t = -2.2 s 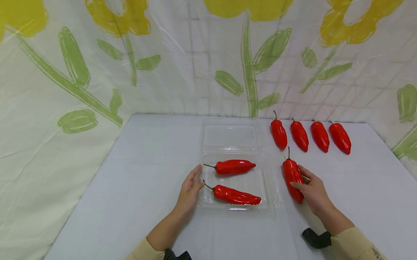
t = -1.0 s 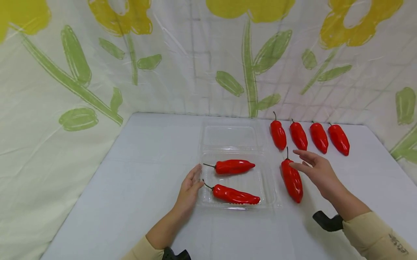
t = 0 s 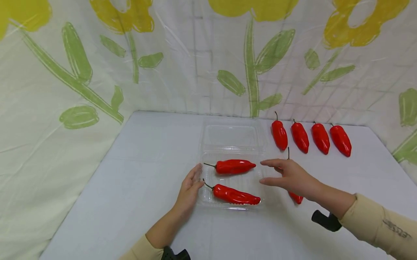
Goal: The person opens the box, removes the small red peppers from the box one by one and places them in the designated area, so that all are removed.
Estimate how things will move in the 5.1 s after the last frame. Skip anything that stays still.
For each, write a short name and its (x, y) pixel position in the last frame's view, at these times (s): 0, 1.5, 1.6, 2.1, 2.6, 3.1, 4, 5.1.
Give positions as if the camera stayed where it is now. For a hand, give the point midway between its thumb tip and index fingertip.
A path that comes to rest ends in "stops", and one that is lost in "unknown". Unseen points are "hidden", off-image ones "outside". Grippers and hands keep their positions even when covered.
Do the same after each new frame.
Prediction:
red pepper: (235, 196) (235, 196) (234, 196) (235, 197) (235, 194) (235, 186) (244, 177) (280, 172)
right hand: (257, 173) (224, 190) (224, 192) (225, 199) (222, 195) (225, 187) (237, 174) (275, 166)

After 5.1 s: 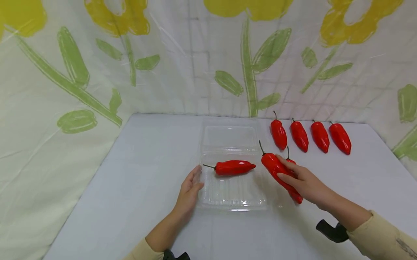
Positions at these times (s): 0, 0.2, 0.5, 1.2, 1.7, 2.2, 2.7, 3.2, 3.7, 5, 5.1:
red pepper: (279, 172) (287, 170) (300, 165) (312, 165) (317, 174) (316, 179) (314, 178) (315, 181) (314, 182) (310, 180) (310, 180)
right hand: (274, 166) (284, 164) (294, 159) (310, 157) (317, 165) (316, 169) (315, 172) (317, 173) (317, 174) (315, 166) (312, 166)

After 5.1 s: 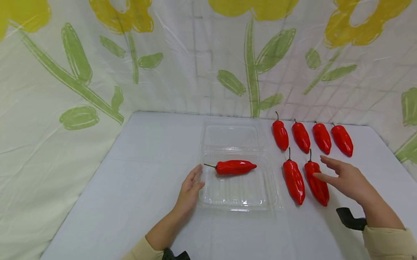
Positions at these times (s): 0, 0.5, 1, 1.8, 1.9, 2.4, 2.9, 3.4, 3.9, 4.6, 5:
red pepper: (235, 168) (235, 168) (235, 168) (235, 168) (235, 168) (235, 168) (235, 168) (235, 168) (233, 168) (236, 172) (237, 177)
right hand: (314, 167) (301, 161) (286, 153) (260, 144) (259, 144) (243, 145) (225, 147) (220, 154) (223, 162) (227, 170) (225, 175)

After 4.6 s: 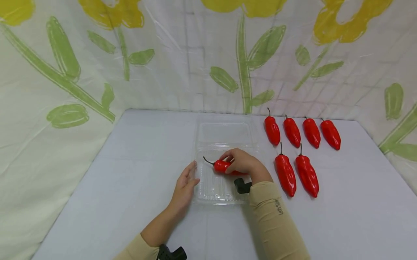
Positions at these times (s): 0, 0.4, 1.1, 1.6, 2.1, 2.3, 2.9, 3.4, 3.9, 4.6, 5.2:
red pepper: (230, 168) (231, 172) (231, 166) (239, 162) (256, 163) (263, 160) (279, 158) (298, 162) (315, 163) (327, 166) (330, 173)
right hand: (221, 166) (219, 171) (218, 162) (228, 156) (245, 155) (253, 153) (272, 151) (291, 155) (308, 152) (323, 154) (326, 161)

